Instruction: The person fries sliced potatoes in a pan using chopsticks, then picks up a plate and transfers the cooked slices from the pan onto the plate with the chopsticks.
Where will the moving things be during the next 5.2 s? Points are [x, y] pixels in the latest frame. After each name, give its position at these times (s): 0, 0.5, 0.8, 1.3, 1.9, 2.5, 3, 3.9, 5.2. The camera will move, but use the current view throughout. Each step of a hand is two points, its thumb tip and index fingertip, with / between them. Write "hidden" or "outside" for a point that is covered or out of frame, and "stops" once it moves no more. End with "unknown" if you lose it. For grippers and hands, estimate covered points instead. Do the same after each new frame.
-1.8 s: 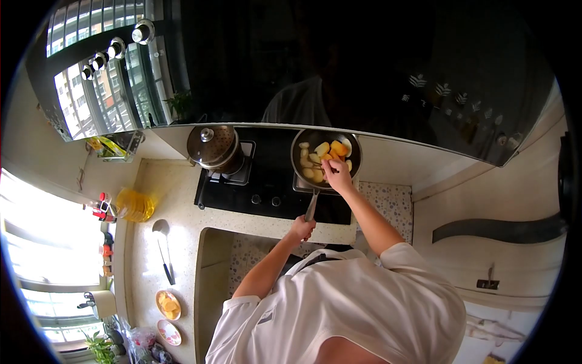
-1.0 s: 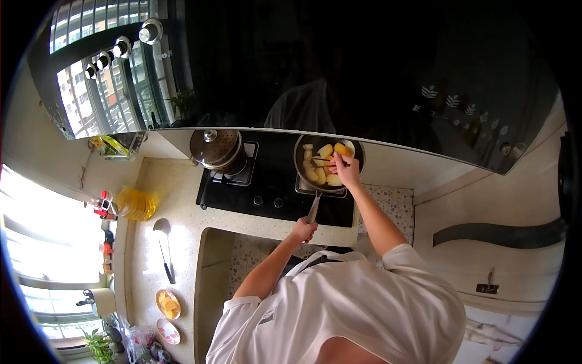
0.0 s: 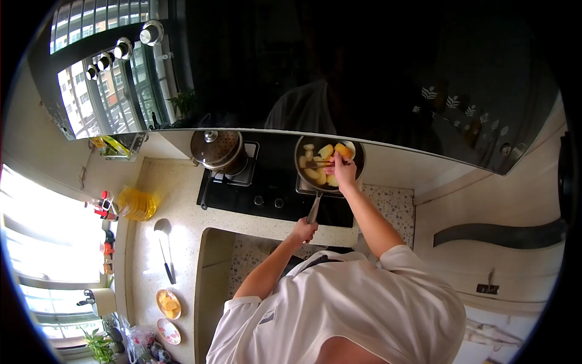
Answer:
pair of brown chopsticks: [327, 162] [330, 165] [331, 163] [324, 162] [331, 164] [329, 161] [327, 155] [324, 160] [334, 175]
right hand: [338, 151]/[331, 160] [334, 153]/[328, 161] [342, 153]/[334, 163] [336, 150]/[332, 157] [343, 154]/[337, 163] [342, 151]/[334, 160] [338, 146]/[330, 155] [335, 147]/[331, 157] [333, 169]/[336, 172]

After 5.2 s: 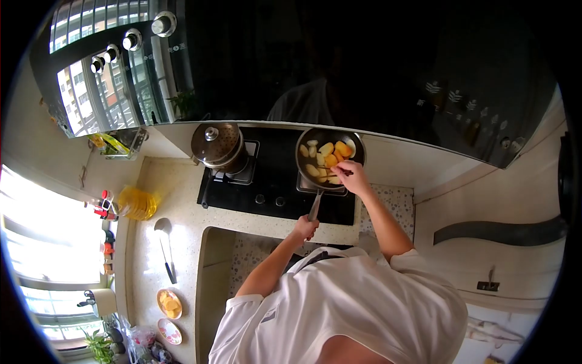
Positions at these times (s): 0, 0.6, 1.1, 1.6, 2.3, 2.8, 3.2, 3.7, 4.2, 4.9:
pair of brown chopsticks: [335, 174] [339, 166] [332, 165] [338, 169] [332, 171] [339, 173] [328, 162] [320, 155] [332, 148] [330, 156]
right hand: [334, 168]/[337, 171] [351, 153]/[344, 162] [338, 156]/[336, 163] [352, 158]/[342, 167] [337, 162]/[335, 169] [349, 163]/[343, 172] [334, 156]/[332, 162] [323, 149]/[323, 156] [335, 141]/[333, 146] [338, 146]/[335, 155]

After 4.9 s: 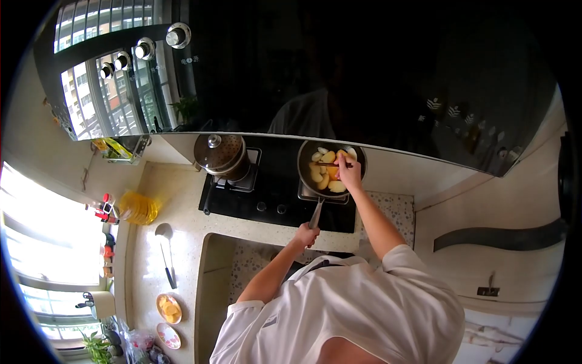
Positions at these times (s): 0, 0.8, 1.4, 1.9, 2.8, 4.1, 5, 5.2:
pair of brown chopsticks: [332, 165] [329, 160] [329, 162] [329, 163] [319, 175] [335, 159] hidden hidden
right hand: [340, 154]/[336, 164] [327, 159]/[329, 158] [352, 144]/[349, 148] [349, 153]/[341, 159] [317, 173]/[324, 179] [342, 153]/[340, 156] [349, 149]/[354, 149] [356, 151]/[359, 151]

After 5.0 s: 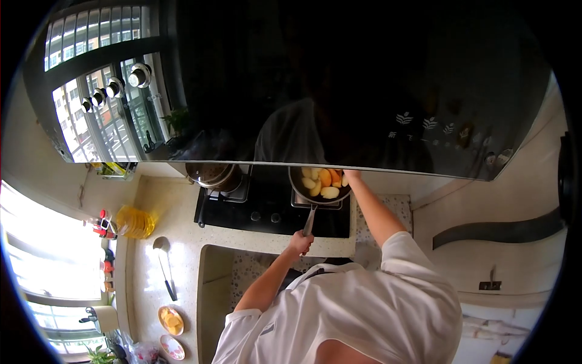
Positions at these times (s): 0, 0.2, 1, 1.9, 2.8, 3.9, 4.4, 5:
right hand: [340, 155]/[344, 154] [347, 157]/[350, 157] [350, 172]/[349, 175] [354, 181]/[351, 183] [361, 173]/[365, 174] [359, 155]/[360, 158] [346, 165]/[349, 163] [352, 165]/[354, 162]

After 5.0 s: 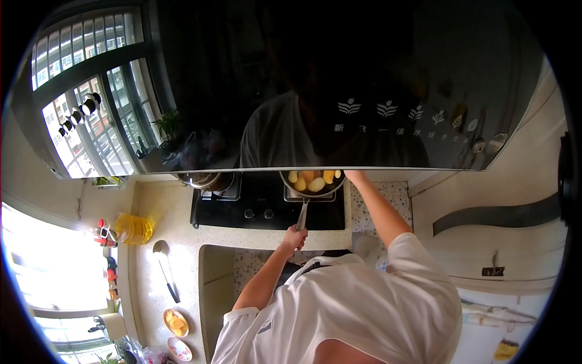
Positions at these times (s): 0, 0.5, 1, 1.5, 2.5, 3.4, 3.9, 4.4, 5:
pair of brown chopsticks: hidden hidden hidden [336, 173] hidden hidden hidden hidden [368, 187]
right hand: [342, 156]/[344, 152] [335, 143]/[341, 138] [338, 139]/[347, 133] [336, 167]/[337, 170] [346, 156]/[356, 149] [353, 143]/[353, 145] [361, 145]/[362, 147] [359, 149]/[358, 153] [382, 185]/[374, 191]

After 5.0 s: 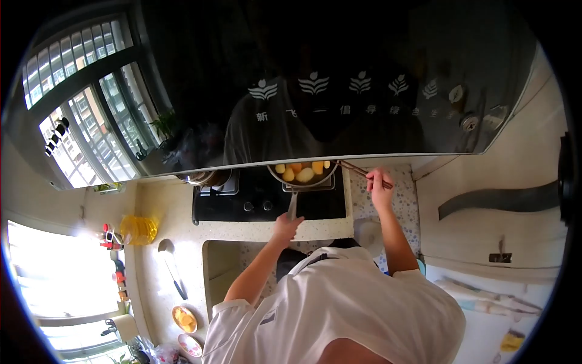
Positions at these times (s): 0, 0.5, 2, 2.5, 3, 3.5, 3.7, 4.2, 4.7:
pair of brown chopsticks: [363, 173] [373, 169] [348, 177] [330, 171] [335, 159] [314, 159] [310, 160] stops
left hand: [304, 219]/[297, 221] [300, 218]/[294, 220] [292, 232]/[285, 235] [295, 229]/[289, 232] [298, 227]/[292, 230] [299, 225]/[293, 228] stops
right hand: [376, 170]/[369, 177] [388, 166]/[378, 173] [353, 176]/[354, 179] [325, 179]/[329, 177] [344, 146]/[341, 156] [323, 142]/[318, 154] [319, 145]/[316, 157] [313, 146]/[311, 157] [313, 143]/[314, 149]

